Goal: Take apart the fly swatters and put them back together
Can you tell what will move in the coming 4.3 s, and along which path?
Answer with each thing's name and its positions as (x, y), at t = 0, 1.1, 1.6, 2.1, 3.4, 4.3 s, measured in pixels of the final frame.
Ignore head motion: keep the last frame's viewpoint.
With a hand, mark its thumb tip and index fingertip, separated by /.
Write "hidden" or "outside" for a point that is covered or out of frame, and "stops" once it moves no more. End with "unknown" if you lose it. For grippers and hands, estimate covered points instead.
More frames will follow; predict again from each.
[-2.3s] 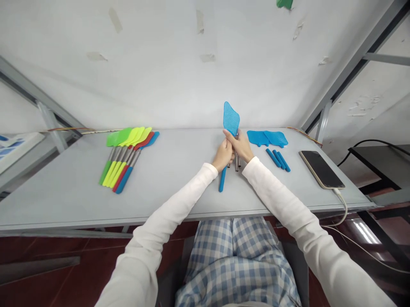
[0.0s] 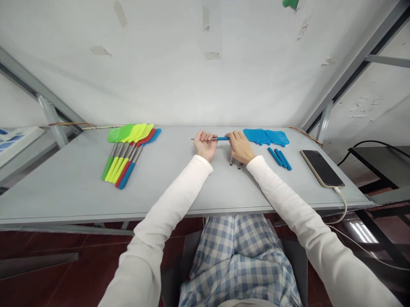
blue swatter handle: (224, 138) (251, 148) (266, 150) (265, 147) (265, 157) (265, 157)
metal telescopic rod: (203, 139) hidden (222, 153) (235, 147) (222, 150) (222, 150)
blue swatter head: (156, 134) (156, 134) (156, 134) (156, 134) (160, 139) (237, 117)
blue swatter handle: (127, 176) (127, 176) (127, 176) (127, 176) hidden (230, 177)
metal telescopic rod: (137, 153) (137, 153) (137, 153) (137, 153) (145, 156) (233, 150)
bunch of metal rods: (236, 159) (236, 159) (236, 159) (243, 151) (225, 155) (227, 153)
right hand: (229, 141)/(225, 138) (244, 146)/(249, 146) (263, 150)/(268, 147) (262, 144)/(261, 146) (227, 162)/(224, 155) (236, 123)/(236, 132)

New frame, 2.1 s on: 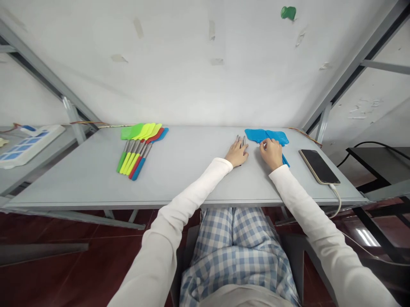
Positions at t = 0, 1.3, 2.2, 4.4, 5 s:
blue swatter handle: (265, 146) (260, 153) stops
metal telescopic rod: (236, 144) (225, 140) stops
blue swatter head: (163, 133) (168, 137) (239, 118) (237, 123) (235, 120)
blue swatter handle: (138, 169) hidden (231, 172) (231, 182) (232, 178)
metal telescopic rod: (147, 150) (154, 152) (234, 148) (234, 156) (233, 152)
bunch of metal rods: (242, 147) (228, 148) (229, 140) stops
left hand: (247, 154)/(247, 145) (158, 153)/(152, 149) (242, 135)/(243, 136) (243, 140)/(244, 145) (238, 137)/(241, 142)
right hand: (262, 144)/(262, 145) (229, 159)/(226, 153) (238, 123)/(238, 132) (234, 127)/(238, 131) (238, 122)/(237, 133)

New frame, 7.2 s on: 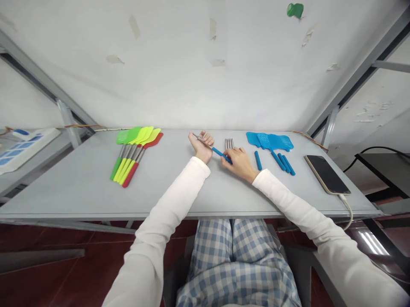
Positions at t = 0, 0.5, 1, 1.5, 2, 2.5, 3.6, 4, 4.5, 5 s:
blue swatter handle: (258, 160) (246, 154) (240, 156) (240, 156) (240, 156) (240, 156) (240, 156) (240, 156) (245, 155) (253, 154)
blue swatter handle: (222, 155) (221, 152) (222, 155) (221, 152) (227, 153) (225, 153) (246, 152) (244, 154) (245, 153) hidden
metal telescopic rod: (202, 141) (202, 140) (201, 141) (200, 145) (204, 141) (202, 144) (218, 151) (223, 152) stops
left hand: (190, 131)/(203, 133) (196, 129)/(199, 141) (203, 132)/(198, 142) (203, 138)/(199, 146) (207, 133)/(202, 143) (205, 136)/(200, 145) (223, 144)/(218, 140) (226, 154)/(229, 145) (224, 151)/(227, 147) (198, 140)/(198, 135)
right hand: (223, 157)/(225, 156) (221, 155)/(222, 154) (220, 155)/(220, 157) (222, 155)/(223, 153) (221, 152)/(217, 157) (222, 154)/(223, 153) (245, 153)/(248, 153) (240, 155)/(241, 148) (244, 154)/(241, 148) (251, 156)/(248, 153)

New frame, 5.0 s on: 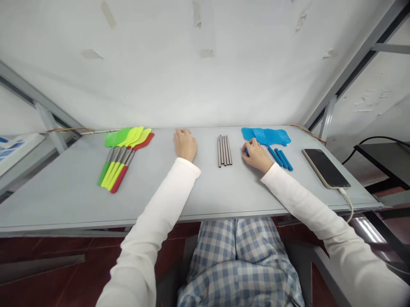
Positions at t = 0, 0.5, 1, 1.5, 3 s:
blue swatter handle: (247, 152) (258, 154) (267, 157) stops
yellow swatter head: (144, 135) (144, 135) (171, 132) (203, 132) (205, 125)
yellow swatter handle: (116, 177) (116, 177) (138, 169) (161, 162) (210, 168)
metal telescopic rod: (126, 155) (126, 155) (154, 150) (181, 147) (208, 147)
red fly swatter: (131, 157) (131, 157) (156, 153) (182, 149) (158, 150)
right hand: (247, 154)/(244, 150) (262, 151)/(261, 149) (247, 152)/(243, 153) (244, 154)/(240, 156) (231, 151)/(227, 144)

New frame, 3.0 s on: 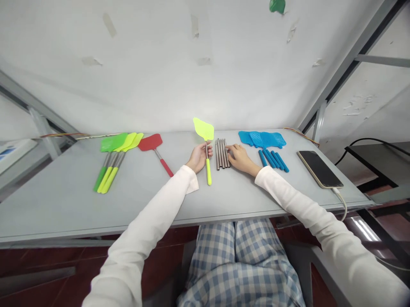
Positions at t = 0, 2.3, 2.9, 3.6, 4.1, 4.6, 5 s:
yellow swatter head: (204, 129) (234, 121) (283, 106) (278, 126) (275, 136) (281, 139) (281, 139)
yellow swatter handle: (209, 171) (223, 193) (222, 233) (215, 175) (221, 173) (223, 169) (223, 168)
metal telescopic rod: (207, 150) (228, 161) (227, 186) (202, 148) (204, 149) stops
left hand: (209, 144)/(210, 142) (236, 143)/(232, 148) (234, 153)/(232, 166) (200, 135)/(201, 144) (198, 138)/(202, 146) (202, 139)/(199, 150) (201, 140)/(198, 150)
right hand: (229, 154)/(225, 148) (224, 126)/(230, 127) (280, 106)/(273, 112) unknown

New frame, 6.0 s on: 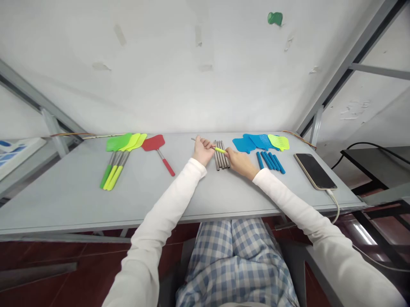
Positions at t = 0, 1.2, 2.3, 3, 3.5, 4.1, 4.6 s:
yellow swatter handle: (222, 151) (250, 156) hidden (257, 159) stops
metal telescopic rod: (203, 143) (206, 158) (212, 151) (205, 150) (191, 150) (171, 156) (171, 156)
bunch of metal rods: (224, 158) (224, 158) (219, 155) (213, 154) (198, 153) (194, 154) (194, 154)
red fly swatter: (160, 153) (160, 153) (160, 153) (160, 153) (160, 153) (159, 154) (233, 151)
left hand: (200, 136)/(201, 144) (213, 145)/(203, 139) (224, 157)/(225, 152) (220, 160)/(220, 156) (201, 154)/(203, 152) (164, 154)/(159, 152) (235, 157)/(231, 150)
right hand: (226, 154)/(227, 156) (256, 158)/(255, 156) (241, 151)/(242, 149) (235, 154)/(233, 153) (235, 155)/(233, 154) (235, 155)/(233, 154) (230, 134)/(229, 134)

